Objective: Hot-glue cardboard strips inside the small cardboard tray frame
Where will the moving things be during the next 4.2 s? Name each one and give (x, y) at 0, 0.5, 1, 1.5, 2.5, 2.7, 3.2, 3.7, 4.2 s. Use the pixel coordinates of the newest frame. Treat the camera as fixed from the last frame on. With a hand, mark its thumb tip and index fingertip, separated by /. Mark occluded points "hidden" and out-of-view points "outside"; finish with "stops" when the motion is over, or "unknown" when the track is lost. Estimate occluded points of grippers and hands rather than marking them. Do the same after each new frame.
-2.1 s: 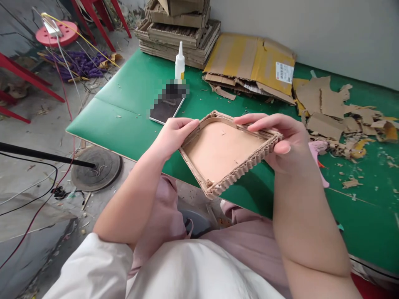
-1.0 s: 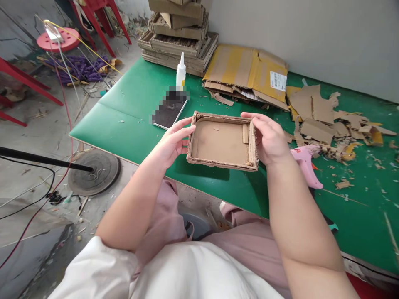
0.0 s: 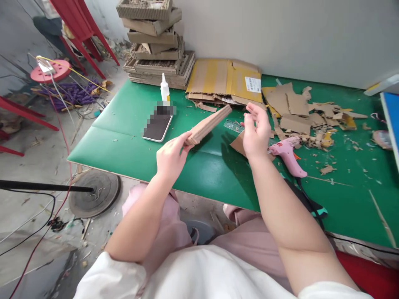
small cardboard tray frame: (208, 126) (198, 125) (204, 140) (205, 145) (208, 132) (194, 114) (200, 124) (196, 120) (206, 135)
left hand: (188, 145)/(190, 134) (190, 141)/(197, 136) (190, 141)/(177, 129) (168, 125)/(161, 121) (189, 136)/(181, 126) (181, 134)/(174, 127) (188, 138)/(192, 133) (179, 133)/(182, 127) (170, 138)/(165, 127)
right hand: (248, 114)/(247, 104) (251, 117)/(249, 104) (220, 131)/(220, 118) (220, 132)/(218, 119) (230, 124)/(236, 111) (236, 120)/(247, 104) (242, 119)/(249, 104) (243, 119)/(249, 104) (227, 120)/(224, 122)

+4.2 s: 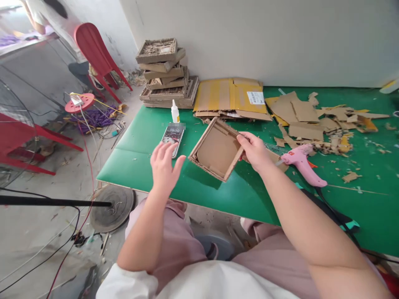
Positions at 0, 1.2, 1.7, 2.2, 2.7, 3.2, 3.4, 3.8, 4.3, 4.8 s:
small cardboard tray frame: (217, 149) (213, 158) (222, 133) (218, 137) (212, 140) stops
left hand: (185, 155)/(179, 145) (175, 157)/(173, 147) (179, 157)/(171, 148) (166, 141)/(155, 127) (166, 134)/(166, 128) (171, 137)/(170, 128) (168, 137)/(170, 129) (164, 138)/(171, 134) (164, 137)/(171, 131) (166, 137)/(172, 131)
right hand: (235, 135)/(233, 136) (229, 141)/(227, 140) (238, 140)/(245, 133) (232, 144)/(235, 139) (230, 147)/(226, 145) (230, 146)/(228, 144) stops

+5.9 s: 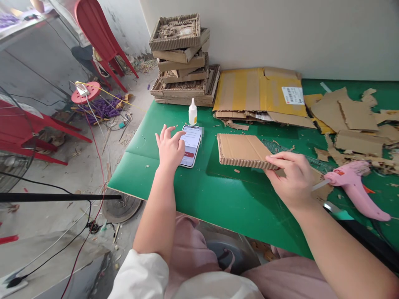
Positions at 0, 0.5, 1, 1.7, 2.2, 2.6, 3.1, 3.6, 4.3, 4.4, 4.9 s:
small cardboard tray frame: (244, 151) (244, 151) (244, 151) (244, 151) (244, 151) (244, 151) (244, 151) (245, 149) (250, 153) (245, 159) (255, 156)
left hand: (177, 141)/(186, 135) (181, 143)/(189, 139) (179, 142)/(187, 132) (185, 143)/(191, 135) (178, 138)/(179, 122) (190, 146)/(197, 146) (188, 142)/(195, 140) (169, 139)/(177, 134) (159, 145)/(168, 135) (153, 147)/(160, 133) (155, 143)/(149, 132)
right hand: (264, 162)/(266, 159) (263, 162)/(265, 159) (264, 162)/(265, 159) (263, 162)/(264, 158) (264, 162)/(264, 159) (264, 161)/(266, 159) (266, 161)/(268, 159) (263, 163)/(265, 163) (264, 169)/(266, 170) (264, 171)/(265, 172) (270, 173)/(272, 173)

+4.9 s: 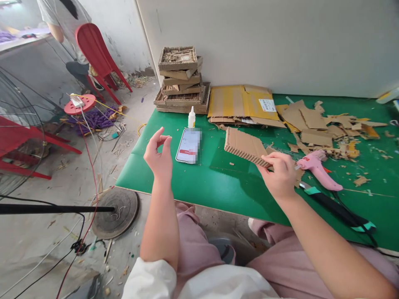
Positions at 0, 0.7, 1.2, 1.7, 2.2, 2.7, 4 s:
small cardboard tray frame: (246, 147) (239, 150) (246, 147) (252, 148) (245, 147) (256, 132) (172, 112)
left hand: (168, 138)/(163, 129) (167, 137)/(165, 129) (171, 138)/(172, 130) (204, 147)/(197, 138) (204, 139)/(197, 131) (206, 135)/(201, 122) (160, 132)/(142, 128)
right hand: (258, 160)/(259, 158) (257, 159)/(257, 158) (262, 158)/(264, 155) (266, 159)/(273, 156) (263, 156)/(262, 154) (266, 143)/(276, 140) (218, 142)/(217, 144)

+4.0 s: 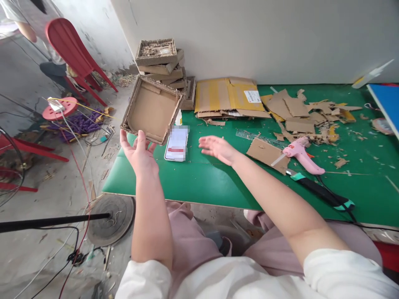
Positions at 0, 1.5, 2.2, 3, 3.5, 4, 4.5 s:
small cardboard tray frame: (152, 110) (232, 172) stops
short torn cardboard scrap: hidden hidden hidden hidden (288, 114) (279, 100) hidden
left hand: (141, 132)/(122, 130) (198, 153)/(198, 143) (215, 143)/(213, 138) (208, 151)/(210, 146) (207, 157)/(209, 150) (227, 148)/(227, 139) (225, 146)/(224, 139)
right hand: (205, 138)/(204, 140) (263, 164)/(263, 170) (332, 155)/(325, 149) (274, 130)/(276, 129) (294, 101)/(290, 106) (289, 99)/(284, 97) (278, 128)/(278, 126)

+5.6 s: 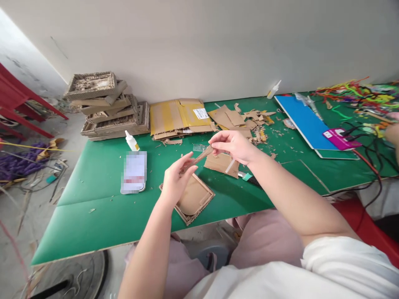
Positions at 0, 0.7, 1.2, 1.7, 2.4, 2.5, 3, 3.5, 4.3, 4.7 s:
long narrow cardboard strip: (203, 154) (192, 165) (181, 168) (188, 173) (191, 174) stops
left hand: (193, 166)/(192, 155) (170, 173)/(177, 171) (167, 172)/(168, 173) (179, 178)/(179, 180) (180, 174)/(180, 176) (179, 174)/(181, 176) (175, 178)/(183, 175) (179, 177)/(188, 176) (180, 176)/(188, 175) (172, 172)/(176, 167)
right hand: (209, 146)/(210, 143) (210, 163)/(205, 162) (195, 166)/(196, 168) (197, 181)/(202, 186) (202, 184)/(202, 183) (202, 184)/(202, 181) (205, 187)/(202, 182) (204, 187)/(202, 183) (206, 188)/(210, 190) (205, 189)/(207, 186)

